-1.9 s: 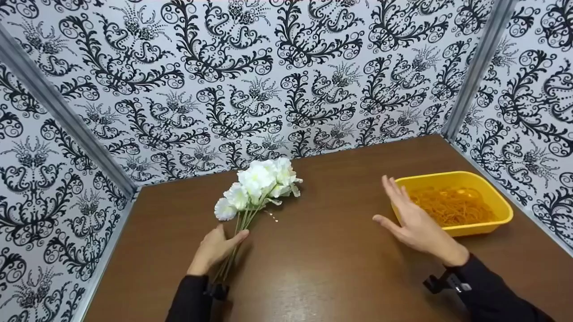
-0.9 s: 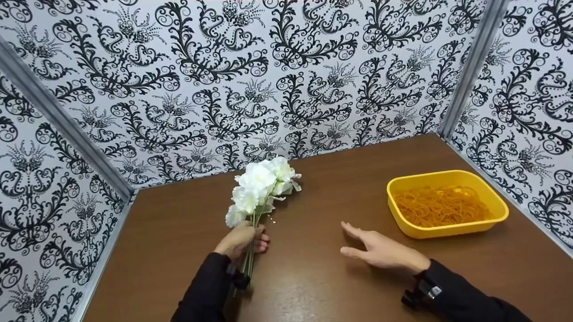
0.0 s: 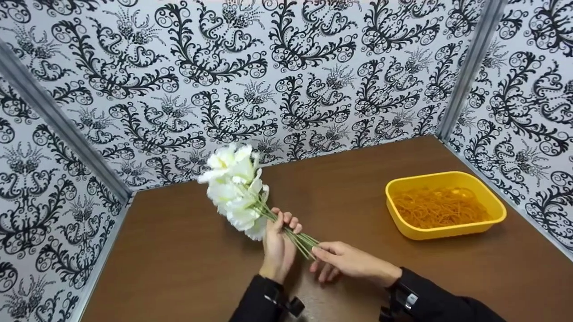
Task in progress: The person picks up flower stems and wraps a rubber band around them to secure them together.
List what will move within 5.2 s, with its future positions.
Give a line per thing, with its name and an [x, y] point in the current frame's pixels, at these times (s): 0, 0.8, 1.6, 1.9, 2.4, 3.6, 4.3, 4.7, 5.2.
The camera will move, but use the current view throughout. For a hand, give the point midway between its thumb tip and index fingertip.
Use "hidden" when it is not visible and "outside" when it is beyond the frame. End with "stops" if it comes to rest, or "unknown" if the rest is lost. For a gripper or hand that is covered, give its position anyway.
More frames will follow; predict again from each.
bunch of white flowers with green stems: [247, 199] [260, 206] [265, 203] [263, 208] [258, 212] [247, 217] [243, 214] [242, 214] [231, 215]
left hand: [281, 214] [295, 222] [298, 222] [294, 220] [282, 225] [276, 230] [268, 224] [266, 223] [256, 221]
right hand: [314, 258] [316, 263] [319, 267] [319, 269] [315, 287] [310, 279] [315, 286] [313, 289] [357, 219]

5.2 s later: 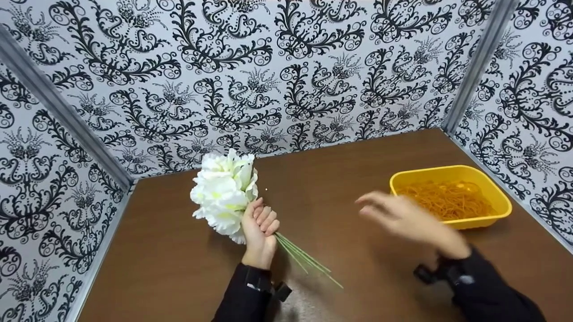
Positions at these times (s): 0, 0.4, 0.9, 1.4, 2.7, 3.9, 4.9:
orange rubber band: hidden hidden hidden hidden [374, 217] [319, 266] [314, 258]
right hand: [361, 211] [420, 193] [426, 218] [429, 212] [382, 208] [325, 260] [330, 250]

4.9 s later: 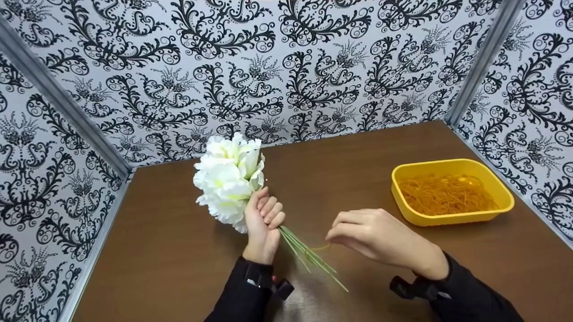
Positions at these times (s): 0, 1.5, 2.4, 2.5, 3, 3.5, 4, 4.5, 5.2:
bunch of white flowers with green stems: [238, 193] [257, 197] [208, 202] [208, 199] [236, 184] [253, 185] [203, 207] [188, 209] [209, 193]
orange rubber band: [316, 250] [325, 232] [294, 255] [297, 252] [323, 228] [322, 234] [301, 242] [293, 239] [311, 234]
left hand: [264, 202] [284, 213] [248, 208] [250, 207] [272, 208] [285, 220] [248, 213] [239, 213] [259, 214]
right hand: [332, 242] [323, 207] [303, 285] [306, 276] [344, 207] [333, 202] [304, 246] [302, 271] [328, 227]

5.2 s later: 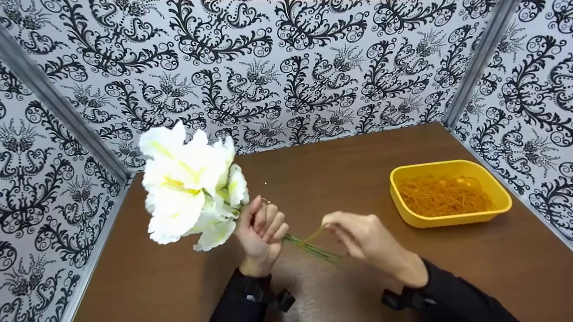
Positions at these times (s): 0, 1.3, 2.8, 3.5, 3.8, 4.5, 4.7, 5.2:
bunch of white flowers with green stems: [208, 198] [204, 201] [203, 213] [188, 209] [184, 209] [177, 211] [179, 210] [189, 202]
orange rubber band: [311, 237] [295, 256] [295, 240] [296, 237] [296, 239] [294, 230] stops
left hand: [258, 218] [248, 216] [244, 216] [239, 216] [237, 217] [228, 215] [229, 214] [231, 210]
right hand: [328, 230] [302, 302] [298, 255] [316, 255] [325, 251] [344, 237] stops

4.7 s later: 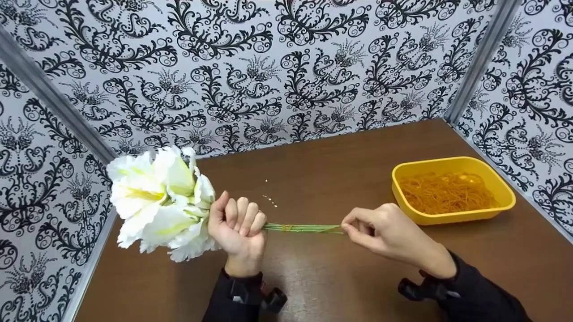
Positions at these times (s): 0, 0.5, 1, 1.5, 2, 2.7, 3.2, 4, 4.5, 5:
bunch of white flowers with green stems: [179, 208] [188, 200] [192, 200] [202, 200] [228, 203] [248, 190] [275, 176] [307, 177] [307, 187] [306, 190]
orange rubber band: [295, 228] [297, 232] [290, 233] [300, 241] [312, 252] [309, 260] [312, 256] [319, 250] stops
left hand: [229, 213] [231, 209] [229, 205] [242, 208] [267, 214] [276, 207] [299, 200] [317, 212] [320, 222] [319, 226]
right hand: [347, 232] [345, 234] [340, 238] [336, 240] [321, 243] [319, 277] [322, 275] [325, 258] [327, 264] [327, 268]

